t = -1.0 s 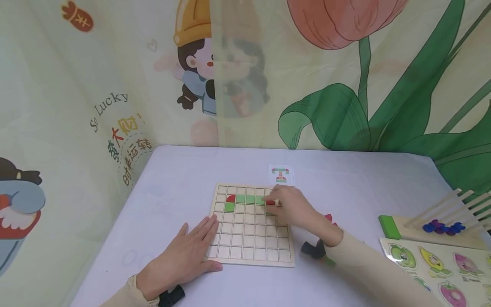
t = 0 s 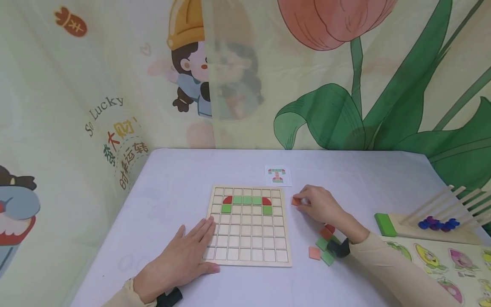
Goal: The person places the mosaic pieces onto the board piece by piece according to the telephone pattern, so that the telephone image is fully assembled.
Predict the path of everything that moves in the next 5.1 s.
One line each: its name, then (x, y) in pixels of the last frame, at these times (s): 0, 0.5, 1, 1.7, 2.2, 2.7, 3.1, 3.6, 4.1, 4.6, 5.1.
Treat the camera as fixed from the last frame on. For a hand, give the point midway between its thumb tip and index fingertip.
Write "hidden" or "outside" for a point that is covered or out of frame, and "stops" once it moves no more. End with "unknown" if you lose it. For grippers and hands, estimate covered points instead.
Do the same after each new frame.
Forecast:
orange square tile: (296, 201) (297, 205) (286, 206) (250, 208) stops
right hand: (295, 204) (295, 206) (284, 208) (246, 210) (244, 212) (244, 212) (260, 209) (308, 218) (323, 235) (318, 236) (316, 236)

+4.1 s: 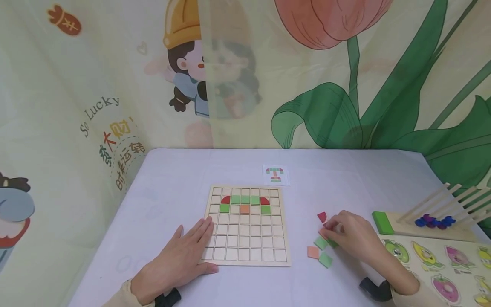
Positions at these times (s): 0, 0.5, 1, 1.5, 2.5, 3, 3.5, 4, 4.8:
orange square tile: (324, 232) (319, 233) (316, 232) (288, 221) (245, 219) stops
right hand: (321, 234) (316, 235) (314, 235) (285, 224) (243, 223) (243, 224) (264, 213) (304, 235) (305, 260)

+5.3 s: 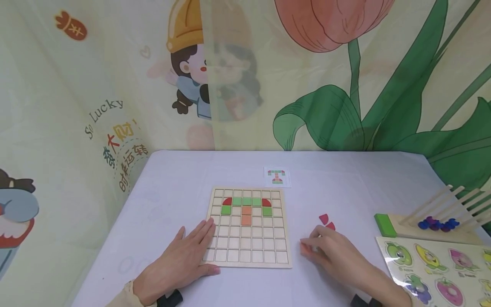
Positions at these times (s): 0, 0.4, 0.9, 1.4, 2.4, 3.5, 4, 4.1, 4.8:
orange square tile: (305, 249) (274, 230) (247, 231) stops
red quarter-circle tile: (324, 219) (324, 219) (324, 219) (324, 219) (324, 219) (319, 217) (316, 218) (314, 219) (259, 229)
right hand: (302, 251) (270, 232) (244, 233) (243, 236) (252, 230) (317, 220) (312, 222) (310, 222) (254, 233)

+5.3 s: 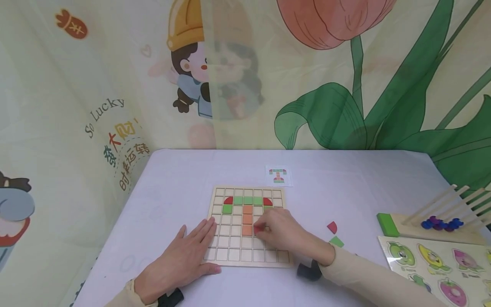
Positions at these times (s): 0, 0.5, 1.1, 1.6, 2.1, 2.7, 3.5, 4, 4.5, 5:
red quarter-circle tile: (332, 227) (332, 227) (332, 227) (329, 226) (326, 226) (321, 226) (247, 225) (237, 231) stops
right hand: (254, 233) (254, 233) (271, 225) (324, 224) (323, 228) (318, 231) (245, 229) (234, 234) stops

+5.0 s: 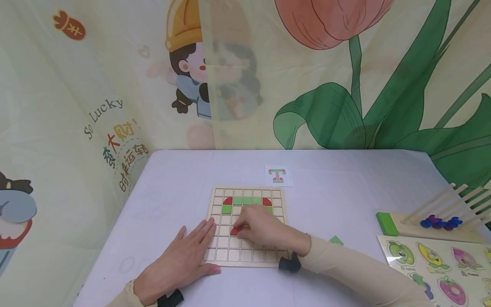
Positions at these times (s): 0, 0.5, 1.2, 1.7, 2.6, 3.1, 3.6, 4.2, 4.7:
green square tile: (324, 246) (324, 246) (324, 246) (322, 244) (286, 236) (237, 242) stops
right hand: (233, 234) (236, 232) (302, 228) (319, 246) (281, 239) (234, 246) (231, 245) (231, 244) (242, 240)

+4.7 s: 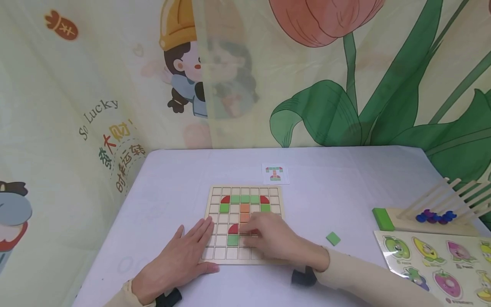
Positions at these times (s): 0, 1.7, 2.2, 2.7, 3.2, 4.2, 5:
green square tile: hidden (313, 252) (261, 239) (244, 240) stops
right hand: (240, 238) (310, 255) (259, 243) (242, 242) (242, 244) (268, 238) (330, 239)

